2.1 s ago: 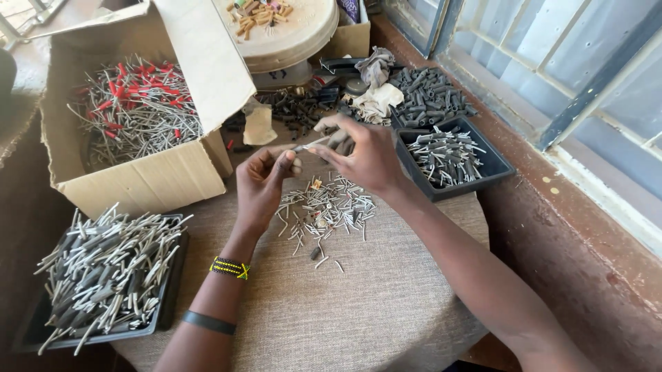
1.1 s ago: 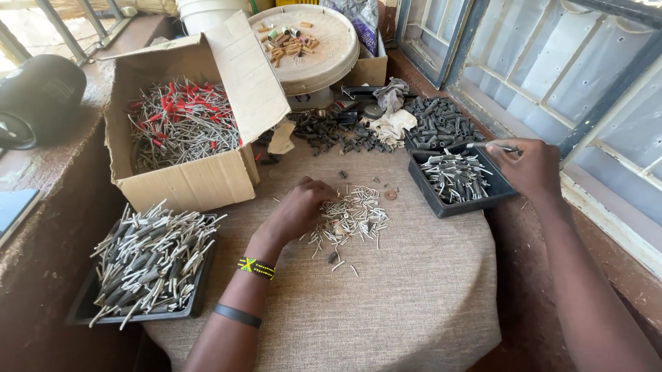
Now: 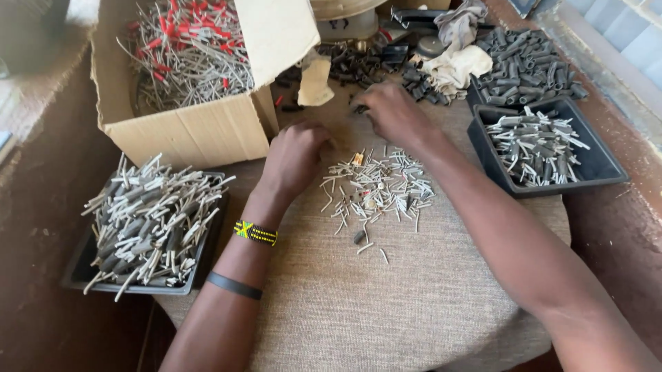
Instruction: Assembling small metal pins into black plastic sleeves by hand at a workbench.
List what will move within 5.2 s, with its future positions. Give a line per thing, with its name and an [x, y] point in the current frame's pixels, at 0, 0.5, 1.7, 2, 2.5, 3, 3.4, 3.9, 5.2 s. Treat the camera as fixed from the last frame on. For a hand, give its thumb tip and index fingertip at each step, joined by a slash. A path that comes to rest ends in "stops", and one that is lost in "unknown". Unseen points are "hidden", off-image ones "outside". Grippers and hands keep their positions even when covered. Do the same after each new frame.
black sleeve with metal pins: hidden hidden [325, 132] [326, 131] [335, 135] [339, 137] [347, 138] [352, 131] [349, 129]
handful of black plastic sleeves: [360, 106] [366, 127] [387, 135] [376, 147] [386, 145] [397, 143] [398, 124] [394, 122] hidden
small bunch of metal pins: hidden hidden hidden hidden hidden [373, 161] [374, 134] [362, 121] [360, 124]
left hand: [315, 154]/[329, 146] [352, 146]/[351, 116] [333, 138]/[329, 128] [336, 139]/[329, 130] [337, 142]/[335, 135] [336, 144]/[337, 139] [343, 146]/[355, 130] [350, 137]/[355, 132] [349, 131]/[354, 127]
right hand: [370, 121]/[366, 115] [343, 138]/[347, 131] [383, 145]/[376, 140] [372, 159]/[363, 149] [365, 187]/[354, 165] [384, 159]/[383, 161] [374, 131]/[373, 133] [364, 124]/[363, 115] [365, 130]/[368, 118]

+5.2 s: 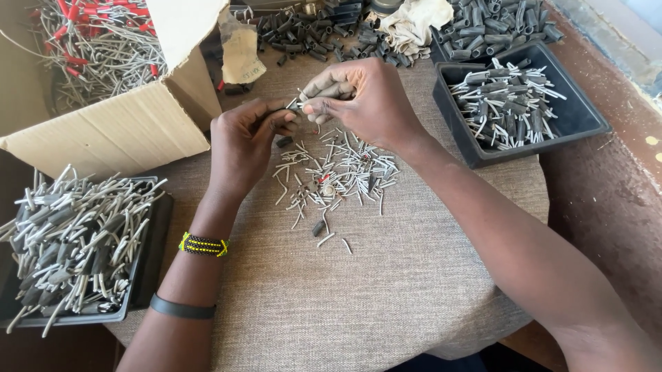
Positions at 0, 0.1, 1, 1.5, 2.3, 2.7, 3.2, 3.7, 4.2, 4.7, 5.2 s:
black sleeve with metal pins: [290, 109] [290, 109] [298, 114] [296, 108] [299, 119] [300, 126] [306, 125] [306, 121] [298, 113] [297, 111] [300, 92]
small bunch of metal pins: [298, 102] [298, 102] [303, 108] [300, 98] [315, 119] [310, 123] hidden hidden hidden hidden hidden
left hand: [289, 111]/[295, 106] [290, 113]/[296, 108] [296, 119]/[303, 115] [294, 115]/[302, 107] [290, 124]/[301, 117] [303, 130]/[311, 130] [307, 127]/[313, 133] [303, 124]/[311, 119] [291, 117]/[301, 115] [294, 116]/[302, 111] [276, 99]/[280, 79]
right hand: [305, 108]/[306, 94] [304, 109]/[307, 99] [305, 115]/[306, 103] [303, 96]/[299, 93] [333, 123]/[336, 122] [322, 128]/[325, 129] [316, 125]/[315, 116] [312, 119]/[306, 103] [320, 102]/[312, 92] [312, 112]/[299, 85] [321, 85]/[315, 83]

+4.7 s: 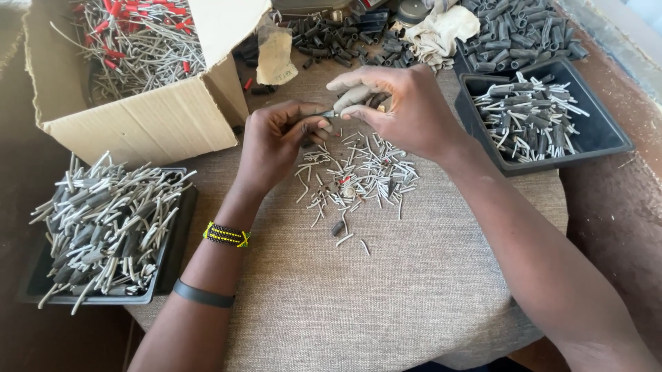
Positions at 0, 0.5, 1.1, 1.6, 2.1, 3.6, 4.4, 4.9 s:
black sleeve with metal pins: [328, 114] [334, 96] [335, 93] [331, 99] [330, 102] [311, 96] [314, 100] [316, 101]
left hand: [323, 119]/[332, 114] [309, 101]/[313, 83] [290, 95]/[281, 63] [296, 97]/[286, 77] [309, 103]/[295, 83] [309, 99]/[309, 85] [311, 104]/[316, 91] [312, 105]/[315, 92]
right hand: [343, 115]/[334, 89] [354, 90]/[349, 88] [358, 90]/[351, 87] [355, 96]/[347, 90] [352, 102]/[347, 94] [318, 170]/[320, 156] [343, 96]/[344, 87] [346, 99]/[346, 92]

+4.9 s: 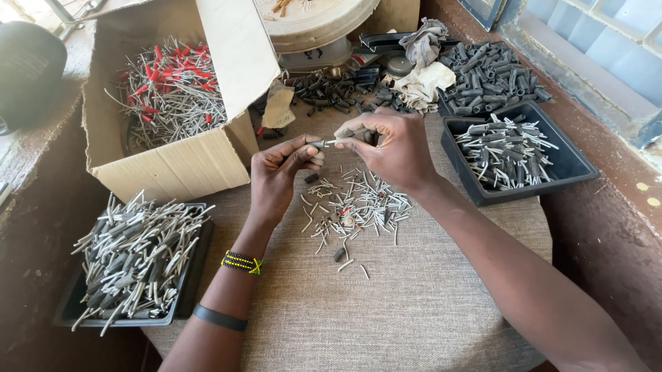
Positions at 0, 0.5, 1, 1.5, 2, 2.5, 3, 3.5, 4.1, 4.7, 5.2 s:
black sleeve with metal pins: [318, 145] [322, 148] [324, 150] [324, 147] [310, 143] [315, 143] [312, 143] [318, 146] [323, 149] [336, 134] hidden
handful of black plastic sleeves: [367, 136] [369, 140] [371, 141] [372, 143] [358, 160] [378, 130] [374, 137] [371, 143] hidden hidden hidden
short metal pin: hidden hidden hidden hidden [333, 175] [330, 138] [329, 140] [334, 144] hidden hidden hidden
left hand: [314, 148]/[317, 137] [318, 151]/[321, 142] [323, 154]/[327, 145] [319, 152]/[321, 141] [311, 148]/[310, 131] [323, 149]/[314, 137] [315, 148]/[310, 135] [319, 151]/[313, 139] [327, 154]/[321, 143] [338, 139]/[332, 130] [451, 111]/[454, 63]
right hand: [342, 143]/[341, 137] [342, 146]/[339, 141] [348, 152]/[342, 145] [351, 155]/[345, 150] [343, 175]/[338, 166] [355, 131]/[348, 126] [349, 140]/[343, 135] [346, 144]/[338, 137] [341, 145]/[331, 124] [362, 149]/[357, 142] [357, 150]/[351, 153]

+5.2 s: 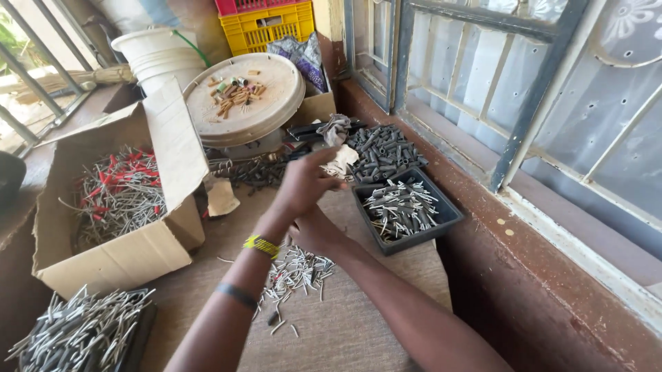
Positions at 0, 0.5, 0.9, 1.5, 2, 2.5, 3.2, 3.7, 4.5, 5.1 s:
black sleeve with metal pins: hidden hidden hidden [241, 246] [239, 247] [242, 248] [246, 237] [255, 237] [251, 235] [260, 239]
handful of black plastic sleeves: hidden [290, 215] [293, 218] [291, 243] [293, 260] [290, 261] [290, 224] [279, 230] stops
short metal pin: hidden hidden hidden hidden hidden hidden [268, 227] [257, 235] hidden hidden
left hand: [343, 184]/[339, 150] [245, 232]/[249, 223] [238, 251]/[250, 246] [246, 249]/[249, 241] [247, 250]/[249, 241] [251, 250]/[252, 242] [248, 241]/[242, 235] [253, 243]/[252, 233] [246, 238]/[249, 231] [256, 243]/[258, 236]
right hand: [286, 220]/[282, 223] [276, 216]/[268, 210] [277, 226]/[272, 225] [274, 253]/[266, 254] [283, 277]/[278, 268] [284, 272]/[282, 258] [273, 230]/[276, 229] [263, 232]/[260, 230] [269, 224]/[255, 223] [268, 230]/[265, 216]

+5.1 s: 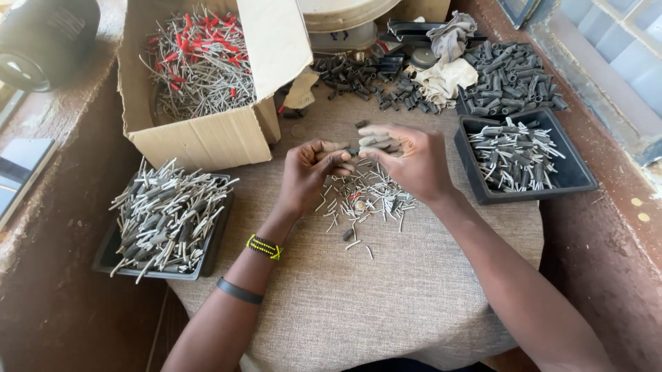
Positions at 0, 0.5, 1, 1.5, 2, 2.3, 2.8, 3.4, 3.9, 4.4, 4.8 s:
black sleeve with metal pins: [351, 152] [337, 142] [325, 133] [342, 144] [347, 146] [350, 149] [352, 155] [353, 154] [359, 157] [372, 156] [372, 157]
left hand: [348, 156]/[348, 148] [334, 143]/[336, 134] [322, 136]/[323, 127] [340, 145]/[341, 138] [345, 148]/[345, 144] [347, 153]/[347, 146] [352, 159]/[350, 150] [351, 156]/[349, 147] [351, 154]/[350, 146] [209, 94]/[220, 78] [215, 89]/[221, 79]
right hand: [367, 145]/[367, 128] [371, 210]/[365, 176] [376, 157]/[372, 151] [368, 149]/[364, 142] [373, 145]/[370, 138] [371, 152]/[358, 150] [368, 160]/[360, 154] [367, 162]/[365, 151] [369, 168]/[361, 162] [369, 167]/[364, 158] [375, 168]/[363, 160]

